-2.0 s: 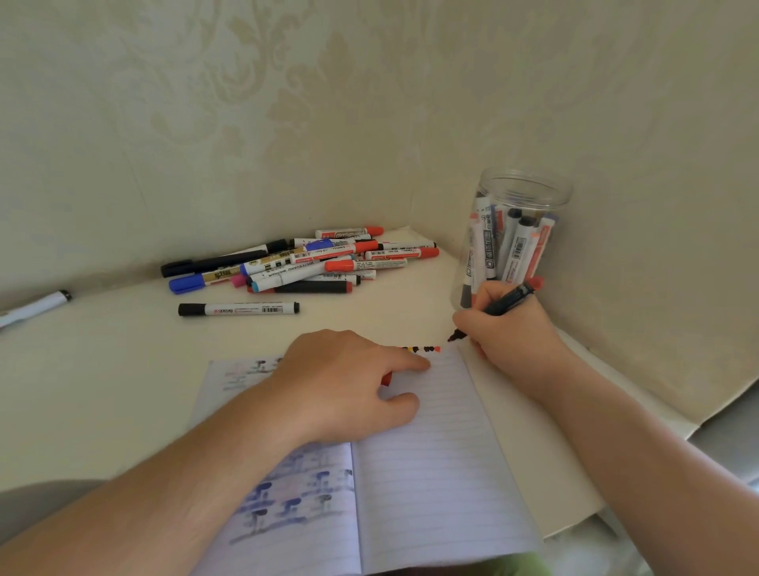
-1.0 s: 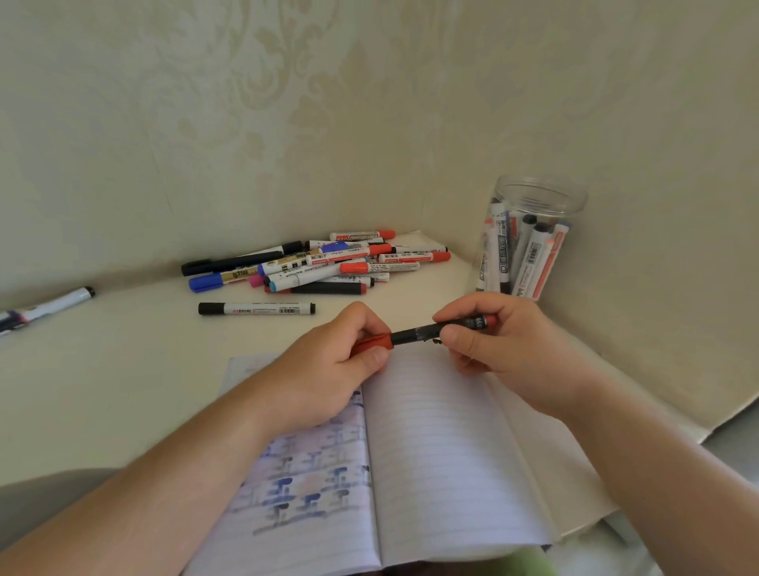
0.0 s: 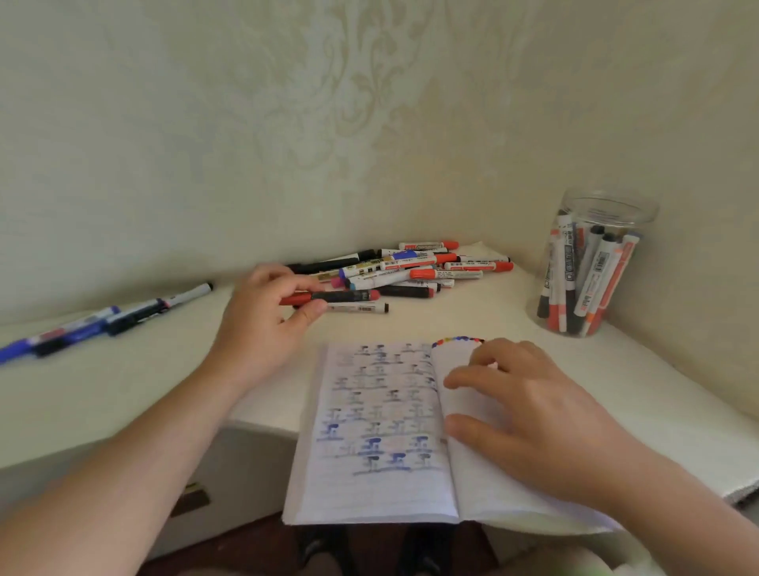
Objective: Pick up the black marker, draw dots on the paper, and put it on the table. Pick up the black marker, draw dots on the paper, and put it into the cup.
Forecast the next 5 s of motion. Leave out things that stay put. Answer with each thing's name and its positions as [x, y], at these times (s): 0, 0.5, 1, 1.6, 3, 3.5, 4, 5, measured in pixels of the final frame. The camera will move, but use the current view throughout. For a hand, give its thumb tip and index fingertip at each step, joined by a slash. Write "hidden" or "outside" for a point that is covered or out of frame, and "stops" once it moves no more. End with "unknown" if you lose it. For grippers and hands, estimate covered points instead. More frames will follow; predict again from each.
slim black marker with red cap and printed label: [328, 297] [169, 311] stops
white marker with black cap: [349, 308] [349, 308] [329, 293] [566, 361] [669, 345] [566, 311] [568, 314] [562, 317]
open lined notebook: [444, 428] [444, 428] [444, 428] [444, 428] [437, 433] [407, 426] stops
left hand: [322, 305]/[322, 289] [160, 323]/[161, 307] [317, 292]/[317, 292] [520, 367]/[541, 356] [518, 409]/[498, 351] [513, 421]/[518, 353] [528, 418]/[518, 349] [527, 417]/[517, 348]
right hand: [448, 421]/[441, 369] [423, 456]/[412, 398] [430, 454]/[416, 397] [538, 331]/[505, 331] [634, 316]/[602, 316] [509, 319]/[533, 326] [519, 325]/[552, 331] [517, 334]/[542, 337]

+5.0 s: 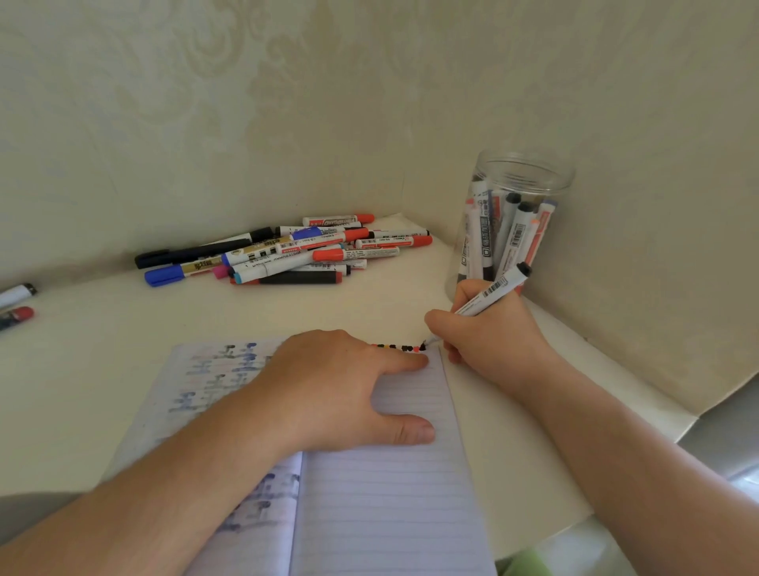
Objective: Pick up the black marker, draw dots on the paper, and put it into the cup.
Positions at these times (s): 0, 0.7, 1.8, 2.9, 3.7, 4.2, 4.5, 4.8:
white marker with black cap: [483, 302] [491, 297] [426, 321] [560, 126] [499, 208] [497, 211] stops
left hand: [444, 429]/[435, 341] [435, 422]/[414, 354] [360, 340]/[357, 328] [378, 334]/[353, 334] [368, 399]/[367, 367] [361, 390]/[361, 375] [358, 386]/[360, 375] [354, 384]/[356, 370]
right hand: [436, 322]/[462, 325] [438, 308]/[470, 314] [431, 312]/[435, 317] [608, 119]/[620, 123] [487, 134]/[509, 174] [440, 155]/[463, 127] [320, 281]/[327, 283] [330, 282]/[339, 275]

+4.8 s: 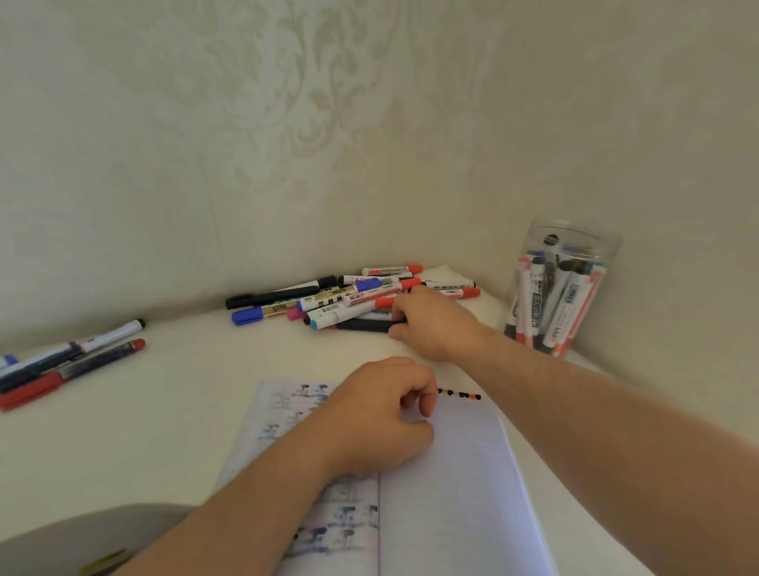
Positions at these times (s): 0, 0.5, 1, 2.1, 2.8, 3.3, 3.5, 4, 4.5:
matte black marker with red cap: [362, 324] [453, 317] [475, 362] [550, 362] [544, 368] [548, 369] [548, 369] [572, 358] [502, 375]
left hand: [424, 425]/[427, 412] [425, 361]/[402, 330] [445, 388]/[444, 386] [482, 447]/[496, 391] [483, 446]/[499, 393] [483, 446]/[499, 393] [483, 447]/[499, 393] [444, 395]/[439, 386] [440, 397]/[431, 380]
right hand: [390, 328]/[397, 322] [484, 260]/[476, 286] [436, 345]/[463, 372] [505, 373]/[530, 380] [503, 378]/[526, 386] [505, 379]/[529, 386] [505, 376]/[527, 383] [521, 354]/[540, 347] [517, 366]/[514, 373]

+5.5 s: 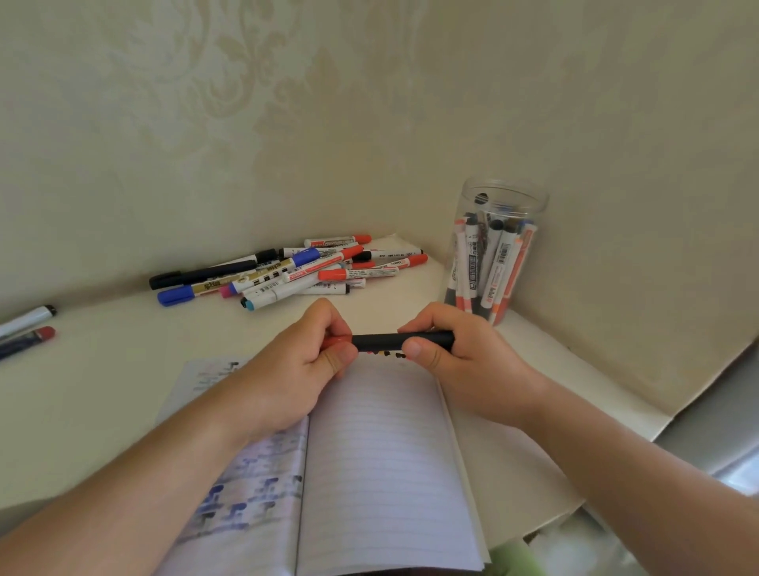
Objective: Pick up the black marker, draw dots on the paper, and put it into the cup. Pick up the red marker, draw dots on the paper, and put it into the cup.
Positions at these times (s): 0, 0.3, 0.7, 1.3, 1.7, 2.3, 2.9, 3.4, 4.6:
matte black marker with red cap: [391, 342] [485, 169] [532, 189] hidden hidden hidden hidden hidden hidden
white marker with red cap: [358, 273] [358, 273] [358, 273] [358, 273] [346, 274] [408, 285] [499, 301] [488, 323] [484, 323]
left hand: [350, 340]/[350, 344] [391, 381]/[370, 346] [403, 425]/[370, 404] [397, 410]/[366, 401] [392, 403]/[364, 396] [382, 349]/[360, 363] [398, 394]/[406, 374] [408, 395]/[431, 356] [408, 393]/[430, 356]
right hand: [401, 340]/[400, 342] [516, 163]/[538, 152] [537, 163]/[536, 132] [367, 232]/[369, 241] [338, 281]/[352, 266] [368, 381]/[360, 356] [496, 318]/[478, 270] [443, 332]/[462, 341] [450, 336]/[467, 339]

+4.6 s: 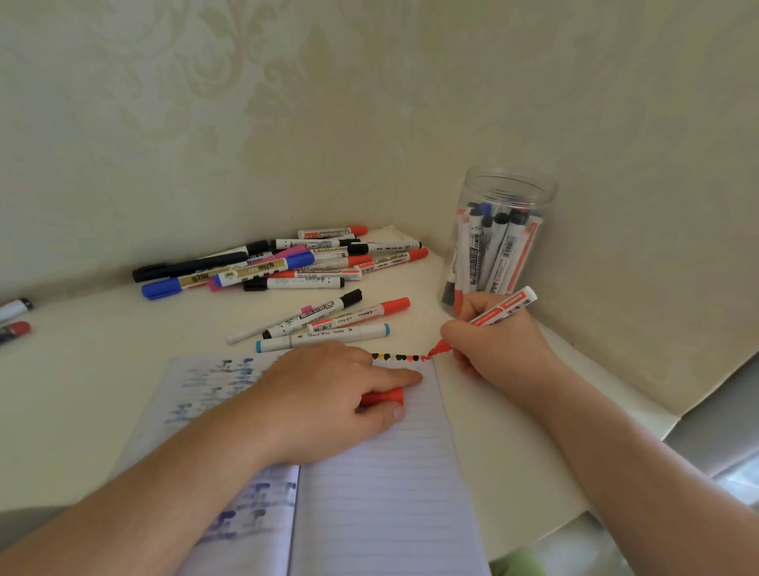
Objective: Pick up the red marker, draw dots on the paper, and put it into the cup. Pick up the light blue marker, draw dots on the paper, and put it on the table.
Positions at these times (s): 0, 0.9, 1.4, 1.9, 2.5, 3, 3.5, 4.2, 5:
white marker with red cap: [485, 319] [504, 308] [452, 350] [411, 341] [525, 158] [497, 218] hidden hidden hidden
white marker with light blue ends: [323, 337] [323, 337] [323, 337] [323, 337] [323, 337] [323, 337] [323, 337] [340, 284] [430, 344]
left hand: [406, 394]/[429, 355] [390, 368]/[389, 364] [395, 381]/[383, 383] [373, 350]/[368, 368] [383, 350]/[359, 380] [383, 350]/[360, 381] [376, 404]/[347, 403] [376, 369]/[353, 375] [390, 361]/[408, 341]
right hand: [450, 333]/[468, 336] [455, 321]/[480, 310] [461, 347]/[435, 348] [419, 343]/[432, 345] [605, 103]/[676, 73] [494, 175]/[512, 184] [482, 153]/[496, 175] [351, 294]/[365, 297] [396, 322]/[406, 346]

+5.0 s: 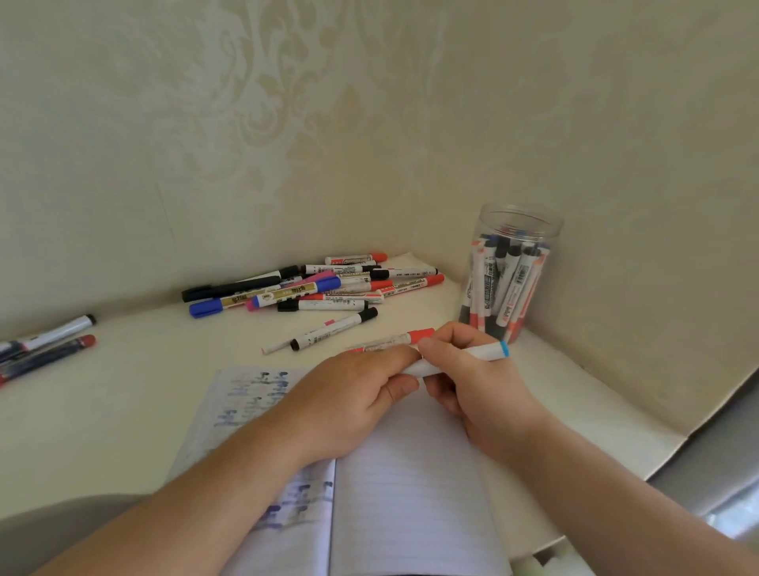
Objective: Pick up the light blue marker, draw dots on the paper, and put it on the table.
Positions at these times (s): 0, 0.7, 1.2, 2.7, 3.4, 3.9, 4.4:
white marker with light blue ends: [451, 360] [471, 355] [480, 313] [413, 321] [410, 325] [412, 324] [419, 319]
open lined notebook: [334, 473] [332, 469] [349, 470] [377, 454] stops
left hand: [414, 375]/[429, 358] [366, 412]/[379, 377] [374, 442]/[375, 385] [383, 407]/[385, 366] stops
right hand: [420, 341]/[430, 362] [472, 311]/[445, 346] [434, 311]/[445, 317] [378, 338]/[397, 342] [375, 346]/[394, 345] [379, 343]/[399, 344] [380, 334]/[399, 336]

